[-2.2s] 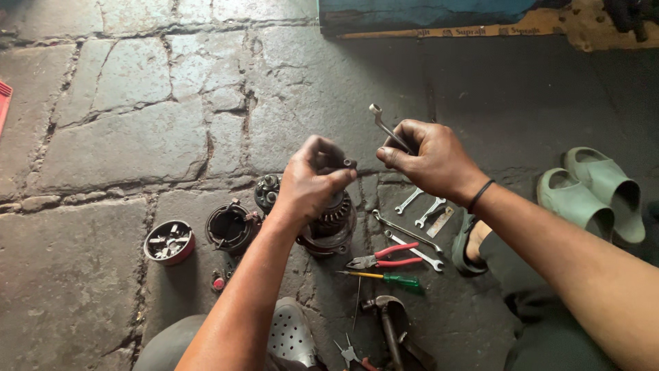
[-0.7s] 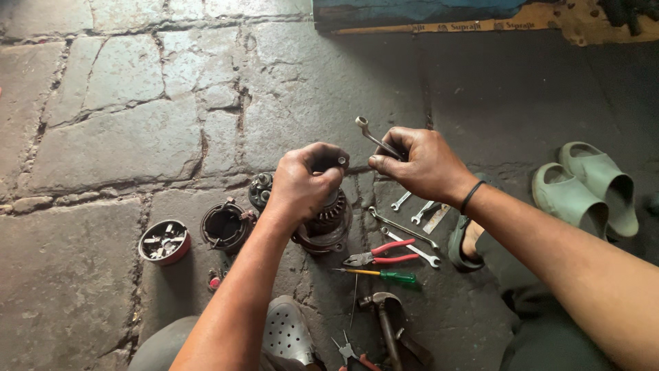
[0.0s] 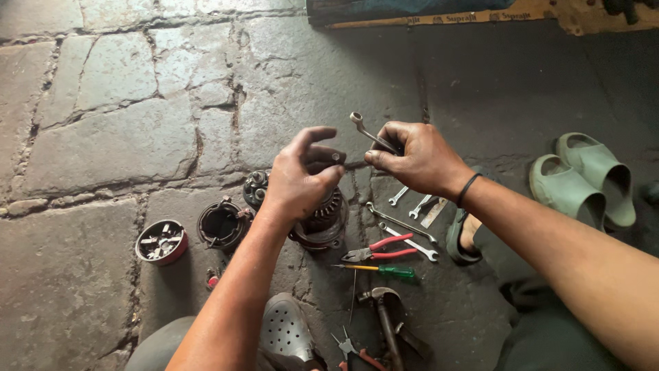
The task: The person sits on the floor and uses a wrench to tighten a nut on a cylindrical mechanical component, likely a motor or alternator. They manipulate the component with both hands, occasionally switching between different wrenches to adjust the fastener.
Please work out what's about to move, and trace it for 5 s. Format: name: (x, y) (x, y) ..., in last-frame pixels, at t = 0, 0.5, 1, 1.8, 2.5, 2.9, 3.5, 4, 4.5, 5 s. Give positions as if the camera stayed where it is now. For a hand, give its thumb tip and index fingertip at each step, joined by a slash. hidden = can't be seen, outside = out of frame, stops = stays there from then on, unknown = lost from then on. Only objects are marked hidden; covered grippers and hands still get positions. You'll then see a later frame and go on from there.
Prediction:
long offset ring spanner: (396, 153) (403, 147) (430, 189) (407, 196) (377, 151) (374, 142) (426, 167) (427, 183) (430, 187) (430, 193)
small open-ended wrench: (399, 194) (399, 194) (399, 194) (404, 173) (341, 131) (306, 134) (299, 162) (310, 164) (313, 159) (315, 161)
left hand: (338, 168)/(334, 136) (338, 166)/(329, 143) (336, 163)/(325, 146) (307, 160)/(320, 156) (309, 134)/(309, 110) (309, 149)/(308, 161) (313, 158)/(309, 156) (324, 156)/(320, 153) (316, 151)/(318, 146) (322, 148)/(326, 140)
right hand: (369, 158)/(381, 159) (378, 152)/(391, 154) (416, 189)/(422, 185) (387, 196)/(404, 203) (361, 156)/(364, 157) (360, 140)/(359, 146) (401, 168)/(402, 173) (390, 183)/(394, 181) (395, 189)/(397, 184) (395, 196)/(398, 189)

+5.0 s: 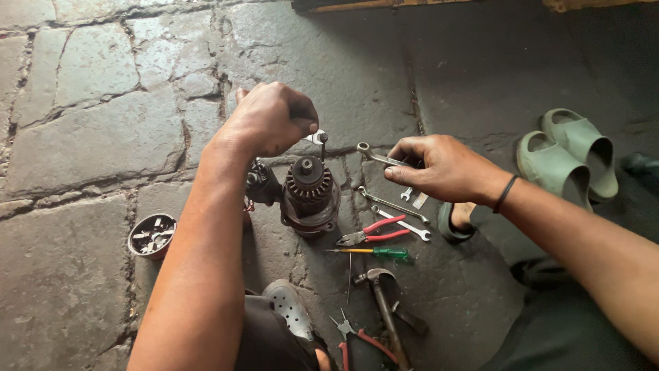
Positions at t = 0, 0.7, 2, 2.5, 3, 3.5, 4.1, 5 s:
long offset ring spanner: (422, 169) (420, 171) (385, 99) (398, 145) (370, 194) (376, 182) (397, 126) (381, 180)
left hand: (312, 130)/(316, 122) (308, 136)/(312, 131) (313, 136)/(313, 134) (311, 137)/(314, 138) (314, 135)/(309, 137) (305, 144)/(311, 138) (310, 143)/(314, 138) (311, 141)/(315, 140)
right hand: (388, 174)/(390, 168) (383, 175)/(388, 170) (339, 119)/(346, 117) (355, 136)/(351, 138) (344, 155)/(337, 163) (356, 143)/(351, 149) (348, 126)/(345, 125) (346, 152)/(344, 165)

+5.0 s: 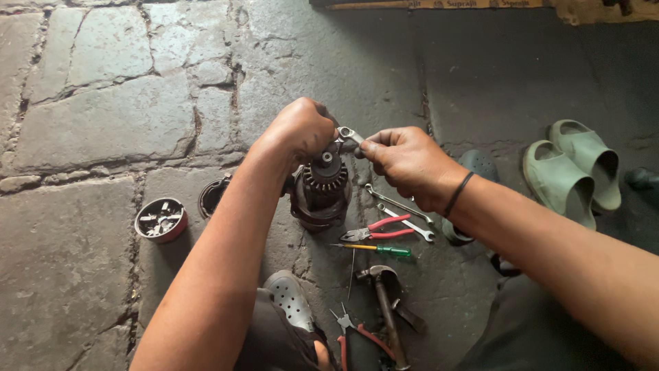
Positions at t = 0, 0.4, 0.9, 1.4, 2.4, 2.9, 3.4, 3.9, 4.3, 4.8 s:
long offset ring spanner: (396, 175) (396, 165) (400, 157) (402, 156) (402, 166) (378, 193) (401, 157) (415, 117) (400, 164) (401, 167)
small open-ended wrench: (323, 139) (324, 135) (323, 137) (323, 141) (305, 132) (324, 107) (329, 109) (330, 111) (331, 111) (331, 105)
left hand: (329, 133)/(333, 133) (332, 132)/(333, 128) (338, 175)/(326, 133) (350, 155)/(311, 141) (314, 138)/(291, 139) (331, 124)/(340, 122) (336, 132)/(344, 124) (342, 131)/(345, 123) (338, 129)/(344, 125) (344, 121)/(344, 130)
right hand: (364, 145)/(361, 158) (358, 138)/(355, 148) (362, 135)/(361, 136) (363, 137)/(362, 134) (365, 137)/(359, 150) (357, 139)/(350, 154) (365, 134)/(358, 142) (379, 120)/(363, 116) (369, 153)/(361, 143) (363, 158)/(363, 136)

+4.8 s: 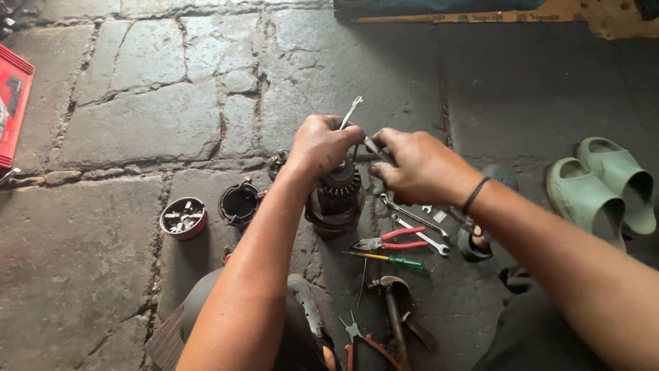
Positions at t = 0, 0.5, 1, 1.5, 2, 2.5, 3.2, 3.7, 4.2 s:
long offset ring spanner: (412, 179) (416, 176) (419, 172) (418, 186) (416, 173) (413, 178) (432, 135) (417, 172) (422, 159)
right hand: (375, 169)/(376, 147) (381, 164)/(381, 148) (384, 167)/(387, 155) (388, 171)/(385, 157) (381, 166)/(385, 157) (377, 164)/(383, 143) (387, 135)/(376, 127) (389, 168)/(391, 152) (391, 155)/(387, 148)

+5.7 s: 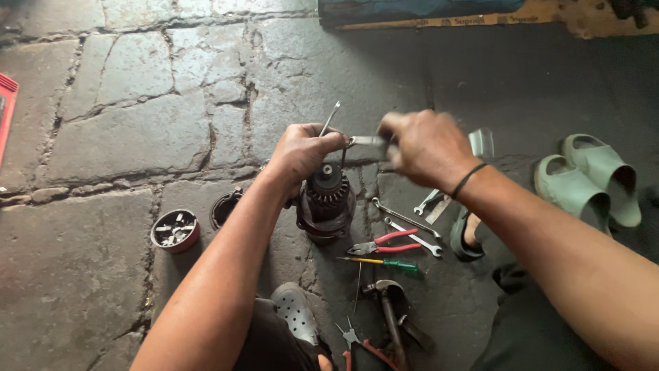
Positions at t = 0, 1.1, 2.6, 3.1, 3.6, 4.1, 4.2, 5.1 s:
long offset ring spanner: (415, 142) (396, 186) (401, 182) (380, 210) (420, 142) (370, 216) (389, 208) (410, 127)
right hand: (385, 149)/(386, 141) (361, 167)/(361, 171) (371, 172)/(377, 154) (355, 188)/(362, 167) (383, 148)/(373, 134) (349, 190)/(358, 169) (356, 177)/(356, 160) (375, 136)/(369, 124)

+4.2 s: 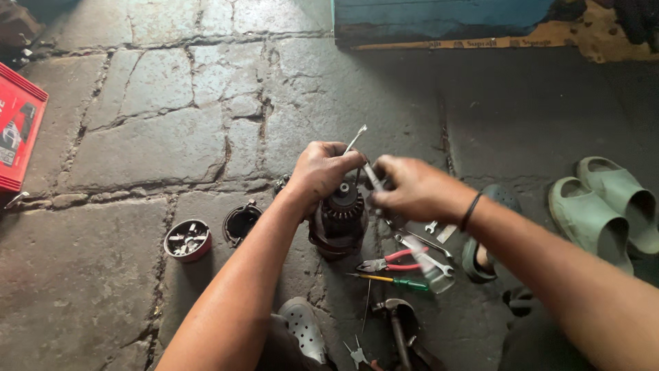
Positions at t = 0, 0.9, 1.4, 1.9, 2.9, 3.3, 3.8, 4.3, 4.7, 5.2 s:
long offset ring spanner: (404, 227) (426, 148) (430, 179) (438, 160) (434, 171) (428, 150) (430, 160) (420, 203) (432, 144) (415, 209)
right hand: (371, 195)/(372, 178) (391, 156)/(386, 144) (383, 185)/(393, 165) (397, 159)/(389, 150) (386, 171)/(383, 157) (391, 158)/(386, 148) (382, 178)/(391, 163) (382, 189)/(386, 176) (389, 153)/(385, 146) (375, 189)/(376, 178)

